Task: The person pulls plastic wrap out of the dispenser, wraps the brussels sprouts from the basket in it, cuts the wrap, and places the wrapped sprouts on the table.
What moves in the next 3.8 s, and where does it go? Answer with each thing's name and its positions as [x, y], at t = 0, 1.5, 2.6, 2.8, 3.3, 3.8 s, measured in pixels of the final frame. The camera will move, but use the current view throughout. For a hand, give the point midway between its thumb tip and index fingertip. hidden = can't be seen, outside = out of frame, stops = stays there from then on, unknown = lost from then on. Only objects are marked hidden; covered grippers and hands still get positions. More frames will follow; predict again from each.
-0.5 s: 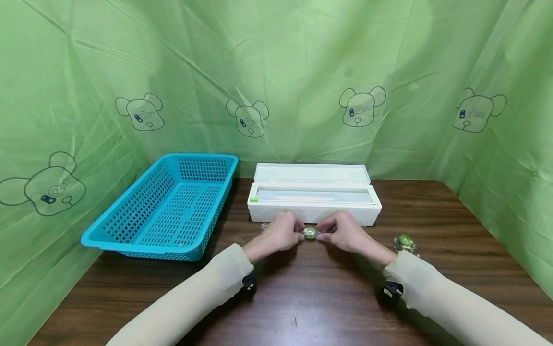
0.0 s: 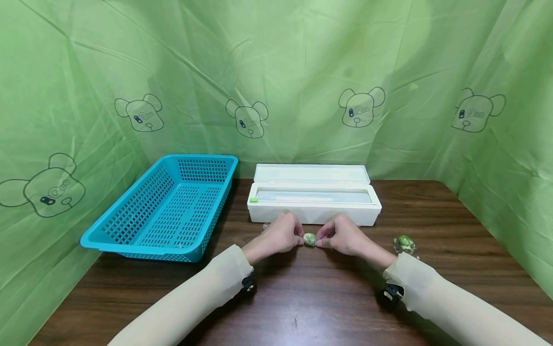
brussels sprout in plastic wrap: [309, 239] [307, 251] stops
left hand: [302, 243] [300, 255] [304, 249] [307, 250] stops
right hand: [316, 244] [315, 259] [336, 256] [334, 265] [317, 273] [306, 276]

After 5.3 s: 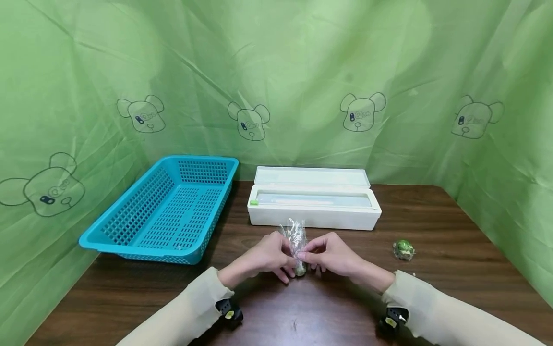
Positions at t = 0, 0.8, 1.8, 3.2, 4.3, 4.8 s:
left hand: [297, 268] [290, 255] [298, 265] [301, 269] [299, 258] [296, 258]
right hand: [298, 260] [295, 259] [298, 257] [300, 256] [305, 245] [301, 267]

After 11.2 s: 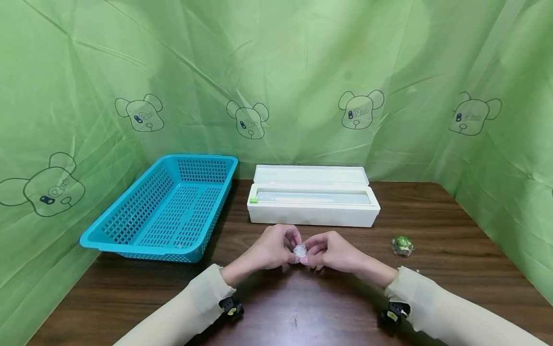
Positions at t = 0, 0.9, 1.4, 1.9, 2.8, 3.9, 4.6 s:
left hand: [298, 257] [303, 259] [305, 261] [305, 261] [298, 258] [280, 253] unknown
right hand: [301, 256] [303, 262] [304, 264] [305, 264] [314, 258] [412, 244] unknown

